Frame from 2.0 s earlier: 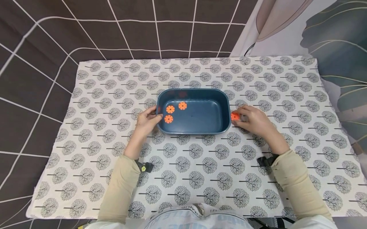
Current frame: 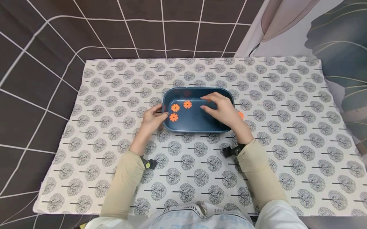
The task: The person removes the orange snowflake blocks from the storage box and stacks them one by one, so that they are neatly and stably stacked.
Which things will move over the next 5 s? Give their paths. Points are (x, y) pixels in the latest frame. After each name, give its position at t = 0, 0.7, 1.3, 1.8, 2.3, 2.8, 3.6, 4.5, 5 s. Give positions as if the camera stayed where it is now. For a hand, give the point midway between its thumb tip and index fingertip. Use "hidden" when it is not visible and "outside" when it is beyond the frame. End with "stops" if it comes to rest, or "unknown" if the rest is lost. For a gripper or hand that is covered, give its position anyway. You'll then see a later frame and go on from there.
orange snowflake block: (188, 104) (188, 104) (187, 105) (188, 107) (189, 108) (188, 108) (188, 108) (196, 102) (213, 103)
right hand: (204, 102) (190, 105) (187, 104) (187, 106) (188, 107) (188, 108) (188, 107) (196, 101) (214, 102)

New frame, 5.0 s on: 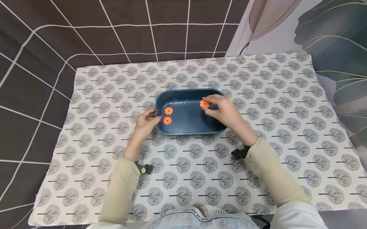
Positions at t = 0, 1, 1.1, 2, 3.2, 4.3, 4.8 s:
orange snowflake block: (205, 104) (236, 109) (236, 111) (234, 114) stops
right hand: (206, 103) (237, 109) (239, 110) (235, 115) (235, 116) (232, 107) (205, 106)

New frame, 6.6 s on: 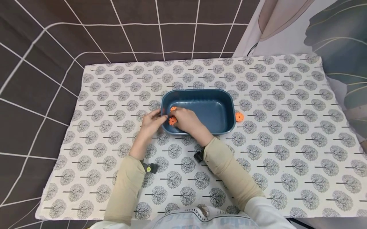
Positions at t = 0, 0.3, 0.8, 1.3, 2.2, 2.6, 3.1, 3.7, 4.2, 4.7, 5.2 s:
orange snowflake block: (173, 121) (171, 121) (171, 121) (172, 122) (179, 122) (188, 121) (204, 120) (220, 115) (236, 113) (240, 115) (240, 116)
right hand: (173, 121) (172, 123) (171, 123) (172, 124) (179, 124) (187, 123) (205, 122) (222, 117) (237, 114) (242, 116) (242, 118)

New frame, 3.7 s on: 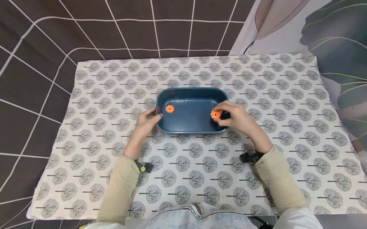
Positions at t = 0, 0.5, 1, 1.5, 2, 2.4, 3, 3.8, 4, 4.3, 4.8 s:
orange snowflake block: (216, 114) (231, 112) (235, 114) stops
right hand: (217, 116) (232, 114) (237, 115) (237, 117) (236, 117) (237, 117) (237, 111) (208, 102) (198, 102) (185, 103) (171, 107)

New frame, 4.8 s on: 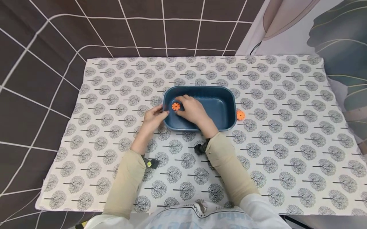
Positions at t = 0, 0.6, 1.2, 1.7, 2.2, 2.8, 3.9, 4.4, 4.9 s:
orange snowflake block: (176, 107) (175, 108) (175, 109) (174, 109) (174, 110) (176, 106) (227, 100) (245, 101) (249, 107)
right hand: (177, 105) (175, 108) (176, 109) (175, 109) (174, 111) (176, 107) (228, 101) (246, 102) (251, 108)

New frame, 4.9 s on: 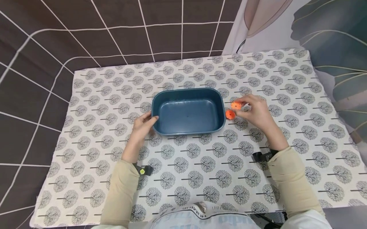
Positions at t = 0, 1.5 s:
orange snowflake block: (236, 106) (231, 114)
right hand: (238, 107) (232, 115)

